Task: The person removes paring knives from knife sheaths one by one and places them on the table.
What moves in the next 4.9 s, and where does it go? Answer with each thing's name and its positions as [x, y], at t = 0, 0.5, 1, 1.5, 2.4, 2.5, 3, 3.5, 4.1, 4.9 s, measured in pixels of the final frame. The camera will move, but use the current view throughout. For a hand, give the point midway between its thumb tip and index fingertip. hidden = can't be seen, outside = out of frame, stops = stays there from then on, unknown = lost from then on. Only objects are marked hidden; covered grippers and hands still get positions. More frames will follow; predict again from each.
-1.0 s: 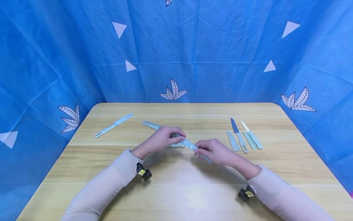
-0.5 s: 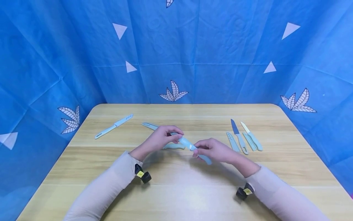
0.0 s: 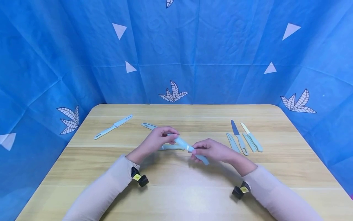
paring knife with light blue handle and cream blade: [191, 150] [188, 147] [187, 147] [184, 149] [184, 151] [184, 151] [184, 151] stops
light blue knife sheath: [180, 142] [177, 139] [176, 139] [174, 141] [173, 143] [173, 144] [173, 144] [173, 144] [174, 144] [171, 142]
left hand: [176, 135] [173, 135] [173, 135] [172, 135] [170, 137] [170, 137] [171, 137] [170, 137] [171, 137] [168, 135]
right hand: [189, 154] [186, 151] [185, 150] [182, 153] [180, 153] [180, 154] [181, 154] [181, 154] [182, 155] [183, 156]

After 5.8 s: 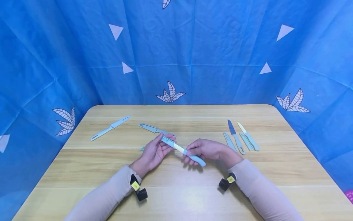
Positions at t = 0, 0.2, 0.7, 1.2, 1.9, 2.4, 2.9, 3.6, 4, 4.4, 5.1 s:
paring knife with light blue handle and cream blade: [186, 152] [186, 152] [187, 152] [188, 151] [190, 146] [195, 143] [198, 140] [203, 138] [205, 137] [207, 136] [211, 135]
light blue knife sheath: [168, 141] [167, 141] [166, 140] [164, 139] [165, 139] [167, 139] [169, 139] [173, 138] [177, 137] [180, 135] [187, 136]
left hand: [164, 134] [163, 134] [162, 133] [160, 132] [160, 132] [162, 132] [166, 132] [171, 130] [175, 130] [179, 129] [188, 129]
right hand: [183, 156] [184, 156] [185, 156] [186, 156] [188, 150] [193, 146] [196, 143] [201, 141] [202, 139] [205, 138] [208, 137]

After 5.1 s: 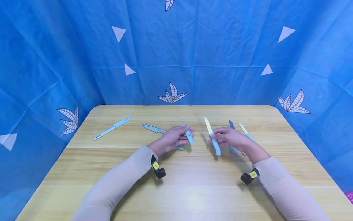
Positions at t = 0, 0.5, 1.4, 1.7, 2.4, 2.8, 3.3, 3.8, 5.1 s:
paring knife with light blue handle and cream blade: [212, 135] [214, 135] [218, 135] [219, 136] stops
light blue knife sheath: [189, 136] [195, 134] [205, 137] [207, 140] [211, 142] [214, 143] [216, 145] stops
left hand: [189, 128] [194, 128] [205, 132] [207, 134] [210, 136] [214, 137] stops
right hand: [209, 137] [212, 137] [216, 136] [217, 136] [218, 137] [218, 138] stops

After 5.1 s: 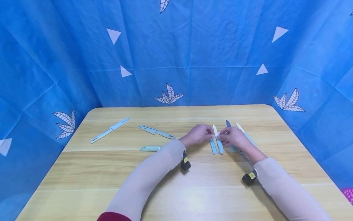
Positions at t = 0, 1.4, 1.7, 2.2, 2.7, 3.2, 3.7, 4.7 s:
left hand: [211, 138] [188, 133] [182, 133] [174, 136] [167, 140] [161, 143] [154, 146] [149, 150]
right hand: [217, 136] [216, 131] [212, 130] [201, 134] [191, 137] [182, 140] [174, 145] [167, 149]

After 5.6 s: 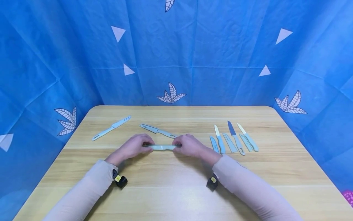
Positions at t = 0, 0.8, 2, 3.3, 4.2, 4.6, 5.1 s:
paring knife with mint green handle and cream blade: [163, 148] [165, 145] [170, 149] [171, 149] stops
mint green knife sheath: [154, 147] [155, 144] [159, 143] [161, 144] stops
left hand: [151, 148] [153, 144] [158, 144] [157, 139] [159, 140] stops

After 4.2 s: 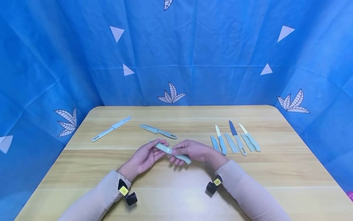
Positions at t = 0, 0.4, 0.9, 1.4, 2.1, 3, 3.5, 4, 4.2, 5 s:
paring knife with mint green handle and cream blade: [170, 152] [170, 153] [172, 153] [172, 153] [173, 153] [174, 153] [175, 153] [176, 152] [177, 152] [180, 152]
right hand: [169, 155] [168, 156] [169, 156] [170, 156] [171, 156] [172, 156] [172, 156] [173, 155] [173, 155] [177, 155]

